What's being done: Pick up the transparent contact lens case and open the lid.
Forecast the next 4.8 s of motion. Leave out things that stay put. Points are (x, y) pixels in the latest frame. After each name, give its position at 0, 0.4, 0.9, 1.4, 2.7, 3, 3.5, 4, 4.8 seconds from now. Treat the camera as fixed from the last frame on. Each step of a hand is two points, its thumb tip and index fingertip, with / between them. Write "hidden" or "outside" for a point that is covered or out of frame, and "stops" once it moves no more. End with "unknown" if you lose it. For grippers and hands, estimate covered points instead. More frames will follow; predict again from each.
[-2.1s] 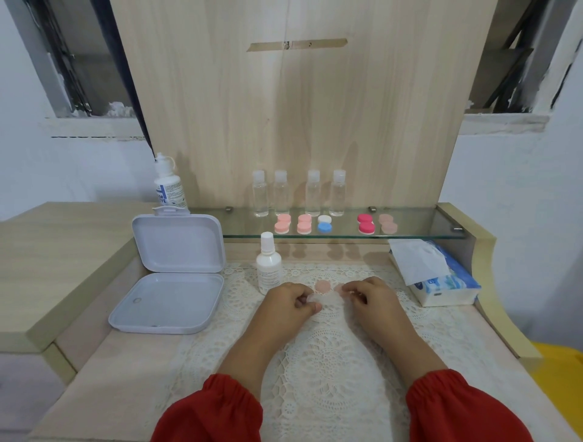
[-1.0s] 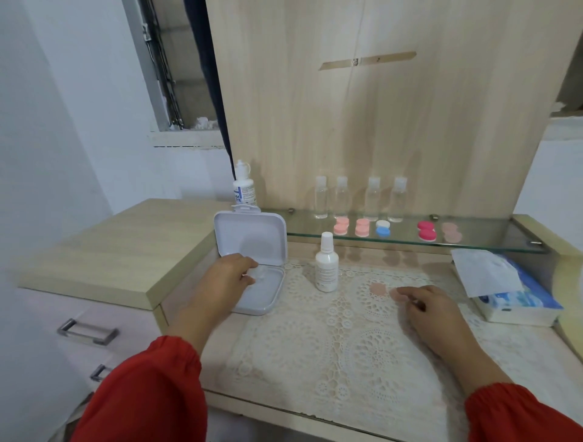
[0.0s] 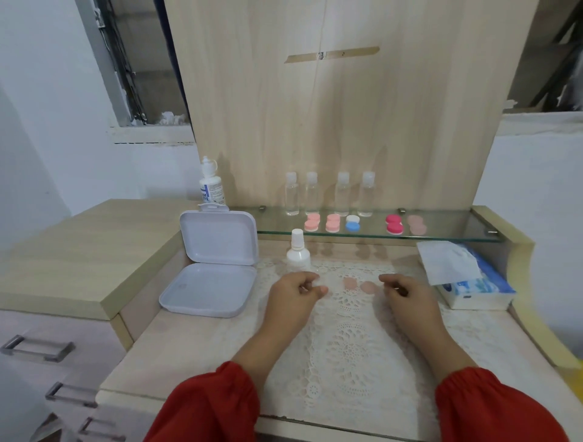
transparent contact lens case: (321, 286) (334, 294) hidden hidden hidden hidden (341, 297) stops
white tissue: (449, 262) (449, 262) (449, 262) (457, 258) (387, 285) (327, 272) (336, 293) (332, 288) (337, 291)
left hand: (325, 285)/(319, 276) (331, 294)/(330, 294) (386, 273)/(379, 270) (448, 258)/(440, 262) (374, 285)/(375, 283) (315, 274)/(322, 277) (326, 295)/(340, 284) (322, 281)/(325, 275) (332, 290)/(337, 276)
right hand: (391, 284)/(379, 274) (388, 284)/(376, 275) (450, 288)/(485, 259) (457, 294)/(488, 268) (462, 288)/(464, 259) (349, 294)/(352, 256) (344, 298)/(351, 266) (345, 300)/(350, 272) (346, 300)/(350, 275)

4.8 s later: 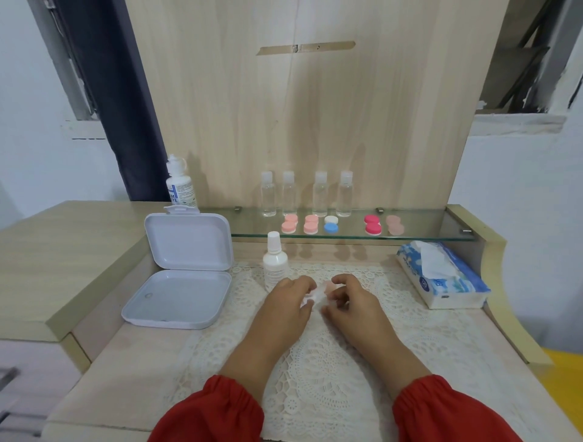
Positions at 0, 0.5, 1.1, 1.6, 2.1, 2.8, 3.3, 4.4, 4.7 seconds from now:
transparent contact lens case: (320, 300) (318, 301) (321, 303) (321, 303) (322, 304) (328, 303) stops
white tissue: (315, 295) (313, 296) (320, 298) (317, 298) (322, 298) (333, 294) (337, 296) (321, 290) (324, 310)
left hand: (311, 295)/(315, 280) (308, 291)/(309, 282) (312, 301)/(318, 285) (306, 286)/(312, 280) (305, 300)/(311, 291) (323, 297)/(320, 290) (326, 291)/(330, 286) (310, 284)/(312, 276) (319, 299)/(325, 297)

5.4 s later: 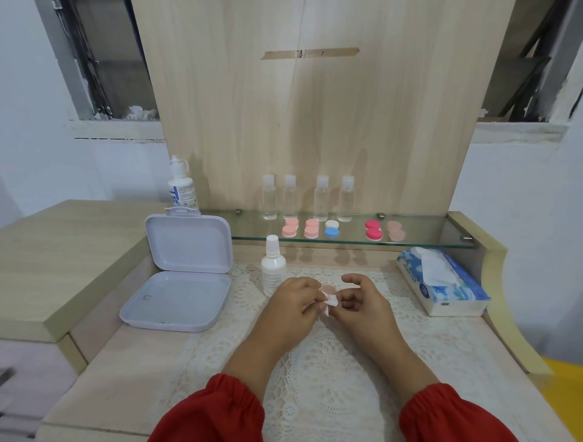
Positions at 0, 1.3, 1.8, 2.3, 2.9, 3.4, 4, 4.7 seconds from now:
transparent contact lens case: (330, 305) (329, 296) (330, 295) (337, 286) stops
white tissue: (329, 301) (318, 294) (309, 295) (311, 285) (320, 282) stops
left hand: (319, 300)/(326, 297) (319, 289)/(327, 282) (328, 300)/(324, 284) (318, 290)/(312, 278) (311, 285)/(319, 284) (312, 285)/(322, 284) (314, 287)/(324, 286) (319, 295)/(324, 286)
right hand: (325, 305)/(338, 277) (334, 304)/(344, 269) (333, 303)/(342, 268) (346, 288)/(354, 259) (334, 293)/(342, 264) stops

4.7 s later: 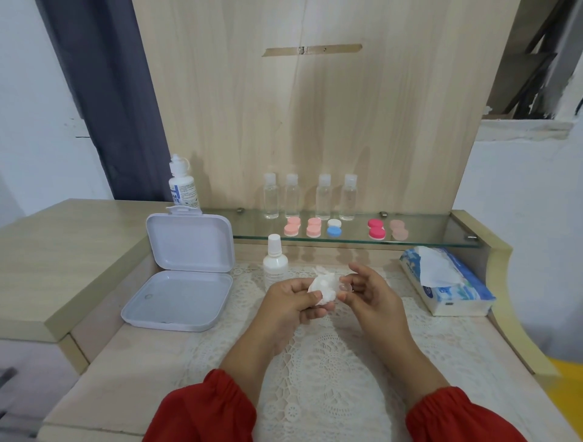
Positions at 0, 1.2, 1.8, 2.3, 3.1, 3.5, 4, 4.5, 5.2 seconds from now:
transparent contact lens case: (340, 287) (343, 301) (335, 299) (328, 298) (324, 293) stops
white tissue: (323, 286) (340, 296) (337, 302) (338, 298) (363, 280) (343, 299) (341, 296) (364, 279) (345, 297)
left hand: (322, 295)/(327, 285) (338, 313)/(340, 293) (329, 311)/(334, 289) (327, 307)/(333, 286) (323, 300)/(325, 278) (326, 301)/(328, 280) stops
right hand: (337, 292)/(346, 263) (349, 285)/(333, 292) (347, 287)/(330, 295) (344, 290)/(333, 290) (363, 280)/(363, 274) (336, 301)/(332, 291) (324, 299)/(327, 295) (352, 282)/(355, 273) (337, 295)/(331, 295)

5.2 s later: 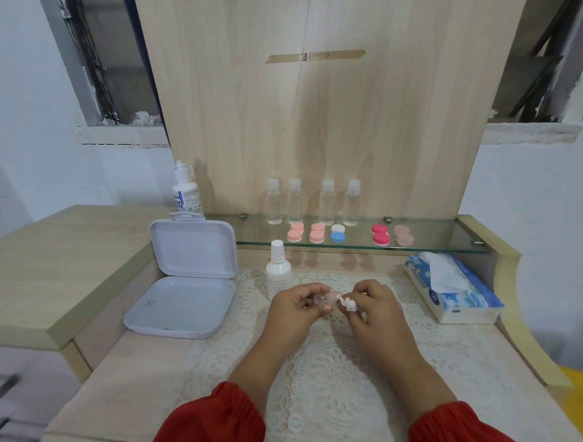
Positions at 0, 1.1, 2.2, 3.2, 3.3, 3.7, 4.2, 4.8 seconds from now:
right hand: (340, 301)/(335, 301) (337, 309)/(328, 306) (342, 297)/(343, 282) (353, 288)/(329, 299) (352, 289)/(329, 301) (351, 286)/(332, 302) (348, 286)/(334, 298) (341, 291)/(331, 283)

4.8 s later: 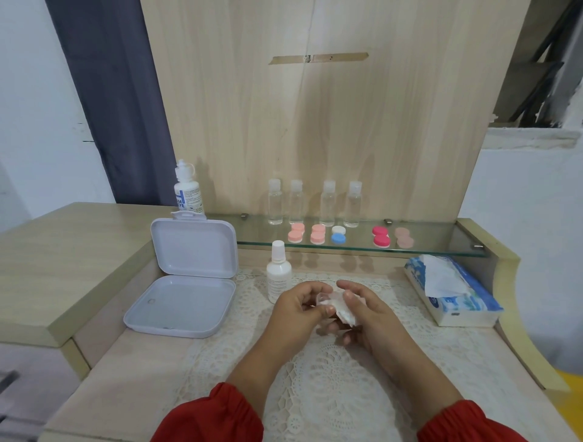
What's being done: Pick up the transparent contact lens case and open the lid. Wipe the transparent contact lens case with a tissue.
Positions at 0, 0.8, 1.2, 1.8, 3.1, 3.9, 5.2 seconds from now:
transparent contact lens case: (330, 299) (341, 292) (343, 298) (345, 297) (339, 308) hidden hidden
white tissue: (343, 308) (322, 288) (330, 300) (330, 306) (286, 312) outside hidden
left hand: (331, 308)/(333, 291) (311, 288)/(312, 278) (324, 305)/(333, 286) (323, 307)/(330, 302) (272, 291)/(296, 304) outside outside
right hand: (341, 293)/(332, 284) (346, 296)/(342, 285) (342, 300)/(343, 290) (343, 301)/(344, 292) (342, 304)/(343, 294) outside outside

